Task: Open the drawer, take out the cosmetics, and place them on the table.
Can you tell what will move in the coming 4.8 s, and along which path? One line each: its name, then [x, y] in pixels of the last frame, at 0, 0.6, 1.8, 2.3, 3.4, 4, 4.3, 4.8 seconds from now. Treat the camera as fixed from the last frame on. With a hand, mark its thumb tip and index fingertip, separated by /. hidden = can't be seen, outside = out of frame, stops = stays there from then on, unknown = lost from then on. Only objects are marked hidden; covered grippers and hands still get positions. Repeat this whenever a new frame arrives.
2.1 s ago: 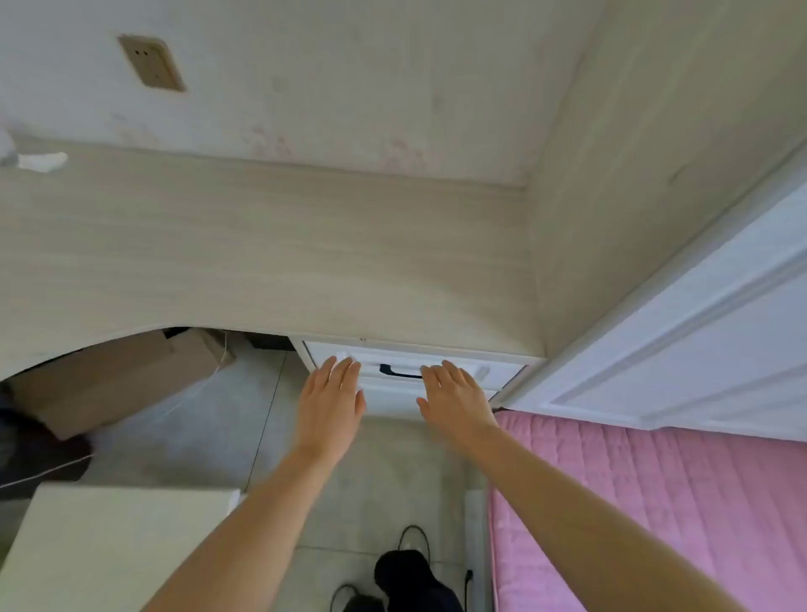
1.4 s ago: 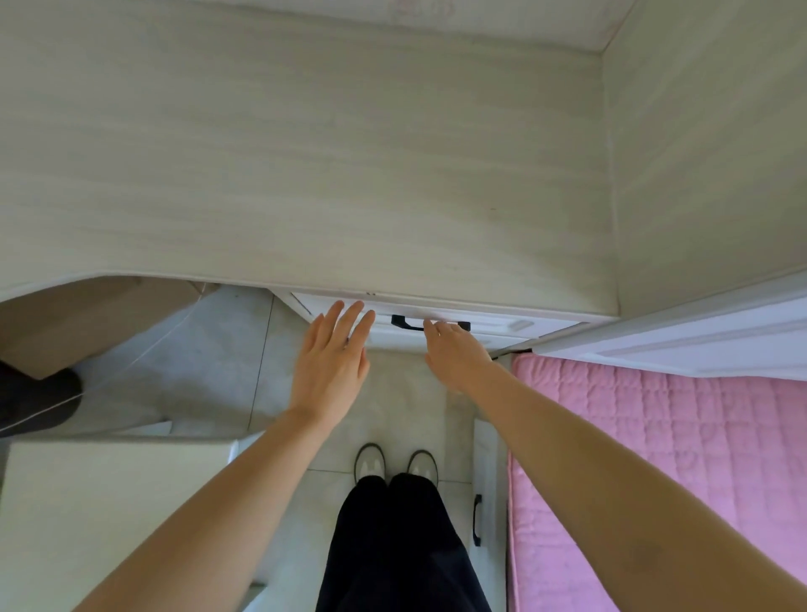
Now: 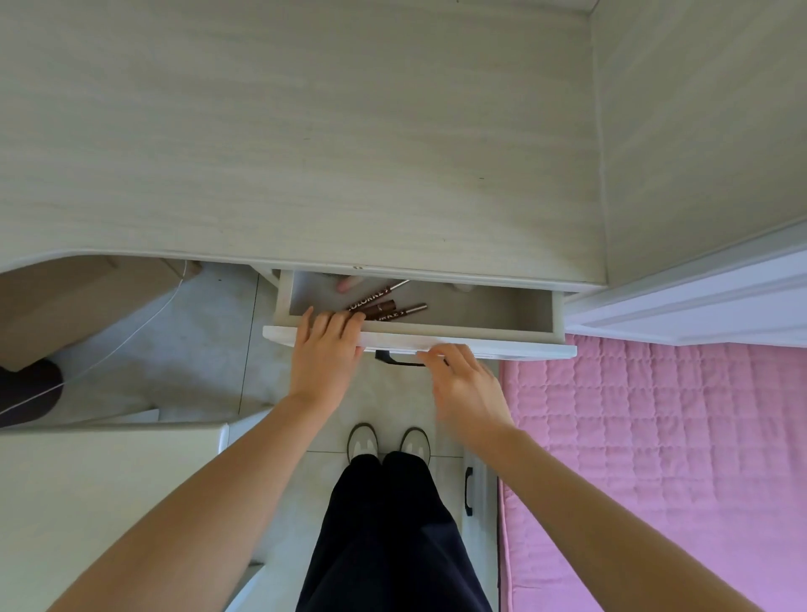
white drawer with black handle: [420, 321] [419, 325] [416, 373] [420, 380] stops
round silver compact with ring: hidden [327, 362] [327, 362] [327, 362] [331, 353] [340, 372] [340, 374] [335, 361]
ornate pink and blue compact: hidden hidden [440, 343] [440, 343] [432, 339] [430, 352] [432, 367] [431, 355]
left hand: [351, 348]/[353, 318] [354, 366]/[351, 335] [346, 498]/[348, 460] [341, 404]/[341, 387] [334, 366]/[332, 330] [333, 378]/[335, 350] [341, 370]/[335, 351] [320, 343]/[304, 323]
right hand: [451, 389]/[427, 357] [486, 377]/[456, 333] [487, 503]/[457, 461] [461, 417]/[461, 396] [427, 350]/[451, 325] [436, 355]/[435, 336] [439, 363]/[438, 342] [441, 344]/[441, 316]

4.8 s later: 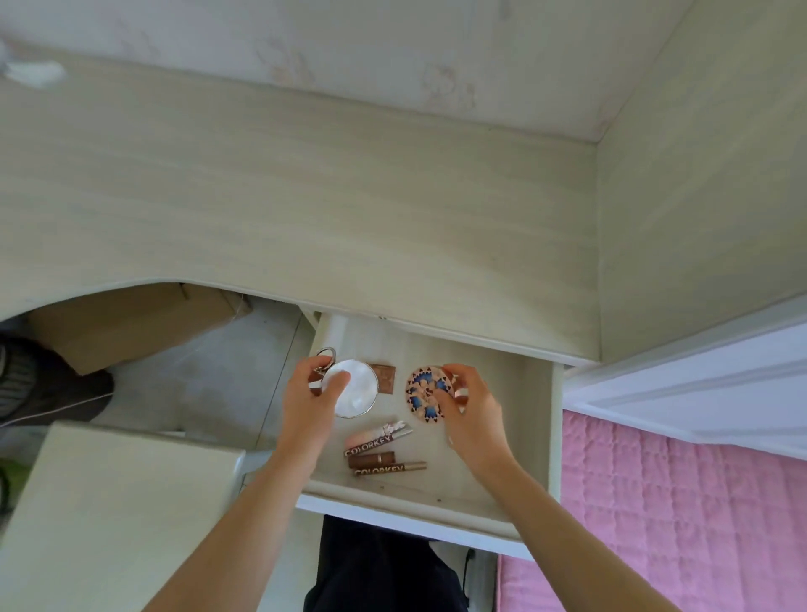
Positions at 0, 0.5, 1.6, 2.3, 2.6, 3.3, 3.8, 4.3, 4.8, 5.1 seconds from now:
round silver compact with ring: [351, 387] [323, 263] [346, 197] [348, 194] [350, 191] [350, 180] stops
ornate pink and blue compact: [430, 394] [392, 270] [388, 200] [385, 198] [388, 199] [389, 190] stops
left hand: [341, 372]/[331, 354] [318, 247]/[314, 230] [347, 184]/[351, 171] [348, 192]/[348, 171] [351, 205]/[351, 178] [346, 204]/[354, 170] [361, 280]/[372, 261] [377, 390]/[384, 376] [380, 380]/[373, 358] [385, 383]/[368, 363]
right hand: [441, 388]/[444, 365] [403, 263]/[411, 248] [399, 190]/[403, 182] [383, 196]/[399, 177] [377, 207]/[392, 183] [388, 206]/[399, 173] [421, 289]/[430, 257] [451, 400]/[450, 373] [462, 438]/[482, 420] [460, 437]/[480, 426]

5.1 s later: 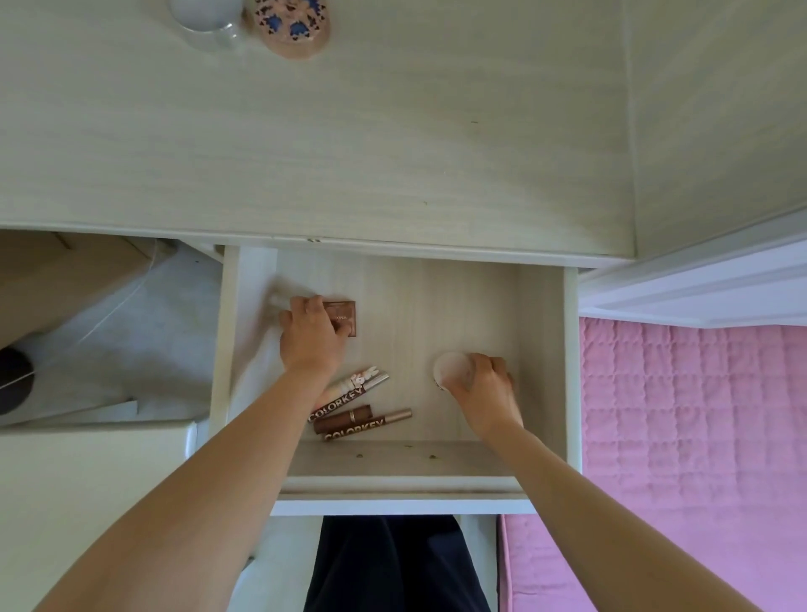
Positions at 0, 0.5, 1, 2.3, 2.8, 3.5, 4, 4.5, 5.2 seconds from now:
square brown eyeshadow palette: [338, 318] [350, 327] [351, 342] [229, 157] [225, 158] [228, 152] [219, 133] [211, 80] [210, 81]
small white patterned jar: [453, 371] [443, 377] [438, 373] [302, 146] [305, 152] [301, 148] [298, 141] [281, 81] [282, 74]
left hand: [346, 325]/[319, 302] [340, 335]/[329, 307] [342, 347]/[338, 325] [208, 149]/[206, 130] [198, 142]/[199, 144] [206, 154]/[191, 121] [251, 188]/[237, 139] [239, 137]/[227, 84] [229, 164]/[231, 126]
right hand: [449, 376]/[471, 357] [439, 387]/[457, 363] [423, 381]/[443, 350] [294, 138]/[317, 113] [303, 137]/[318, 122] [293, 172]/[300, 106] [292, 170]/[289, 104] [274, 101]/[275, 43] [313, 147]/[330, 78]

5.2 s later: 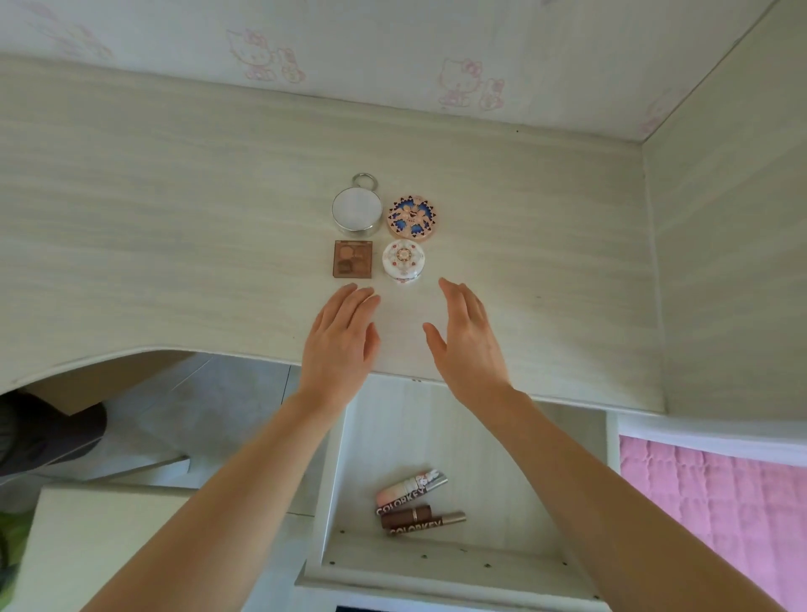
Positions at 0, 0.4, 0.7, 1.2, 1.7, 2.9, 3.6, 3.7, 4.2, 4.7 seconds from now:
pink lip gloss and makeup pencil: [411, 491] [411, 491] [411, 491] [420, 486] [414, 485] [407, 482] [410, 476] [407, 471] [430, 478] [441, 443]
brown lipstick and makeup pencil: [415, 520] [415, 520] [415, 520] [418, 521] [420, 521] [417, 523] [440, 514] [450, 510] [494, 497] [520, 451]
left hand: [366, 327]/[371, 301] [394, 432]/[404, 413] [409, 477]/[415, 462] [408, 482]/[410, 468] [401, 481]/[402, 470] [400, 497]/[394, 490] [404, 491]/[404, 477] [403, 487]/[401, 480] [439, 492]/[442, 485] [452, 452]/[457, 446]
right hand: [429, 323]/[445, 279] [458, 432]/[461, 390] [458, 505]/[450, 470] [444, 519]/[441, 496] [459, 521]/[437, 506] [442, 517]/[432, 508] [454, 514]/[452, 500] [462, 514]/[460, 500] [503, 516]/[494, 503] [517, 468]/[511, 455]

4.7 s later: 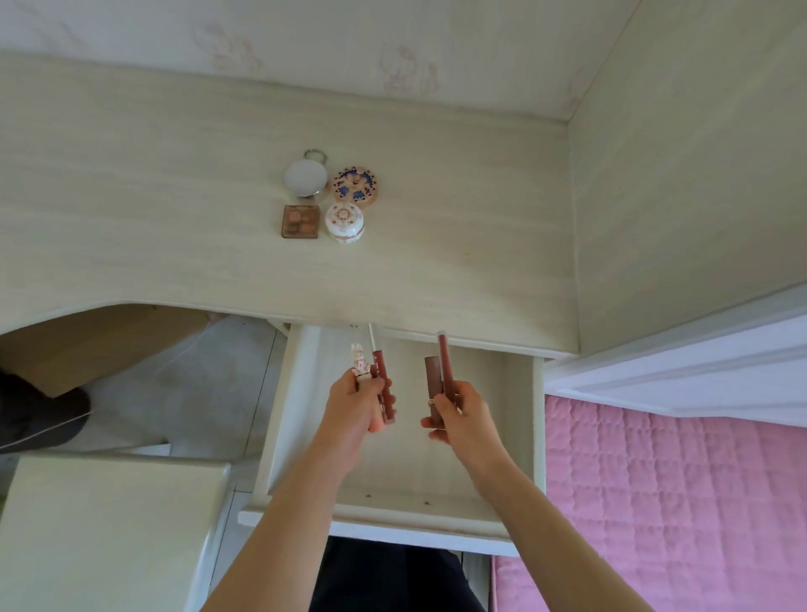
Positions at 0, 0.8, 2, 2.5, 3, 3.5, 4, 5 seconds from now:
white drawer with black handle: [403, 435] [403, 435] [403, 435] [403, 435] [403, 435] [403, 435] [403, 435] [407, 408]
pink lip gloss and makeup pencil: [371, 375] [406, 216] [400, 202] [399, 200] [398, 211] stops
brown lipstick and makeup pencil: [441, 381] [436, 218] [419, 209] [417, 207] [421, 215] stops
left hand: [379, 382]/[386, 378] [407, 225]/[412, 226] [392, 201]/[391, 204] [394, 221]/[390, 200] [395, 243]/[398, 229] [371, 400]/[376, 372] [356, 514]/[364, 486] [348, 469]/[366, 439]
right hand: [439, 396]/[435, 386] [438, 231]/[437, 230] [430, 217]/[430, 219] [432, 220]/[430, 216] [448, 258]/[447, 242] [454, 415]/[447, 388] [424, 535]/[432, 494] [453, 494]/[437, 455]

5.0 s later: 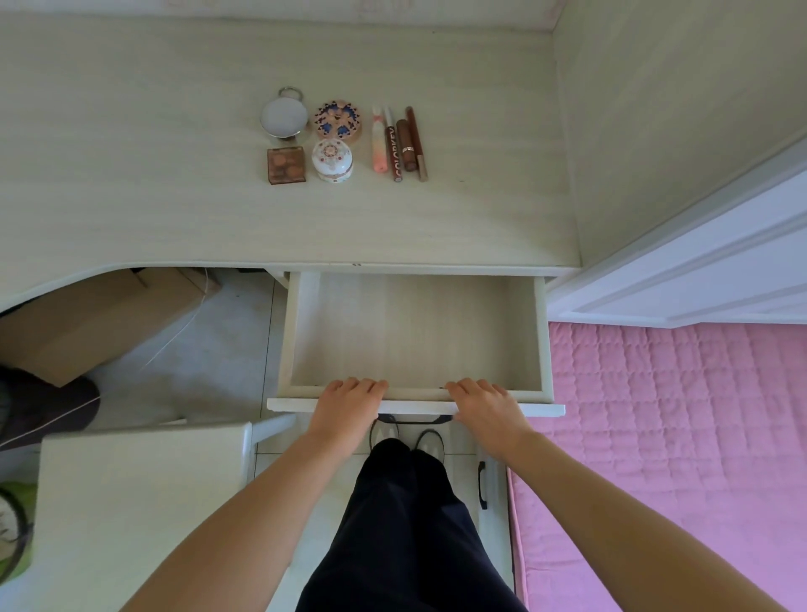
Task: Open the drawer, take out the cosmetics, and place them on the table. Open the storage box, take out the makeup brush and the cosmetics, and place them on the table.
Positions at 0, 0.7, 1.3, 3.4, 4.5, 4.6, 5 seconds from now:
white drawer with black handle: [416, 347] [418, 323] [418, 320] [418, 292] [414, 285] stops
left hand: [368, 404]/[382, 375] [377, 351]/[382, 329] [345, 339]/[349, 346] [363, 274]/[359, 273] [496, 408]/[510, 388] [507, 457]/[528, 437] outside
right hand: [470, 415]/[451, 382] [460, 348]/[451, 323] [504, 340]/[496, 352] [508, 291]/[497, 288] [534, 457]/[554, 439] [536, 503]/[562, 483] outside

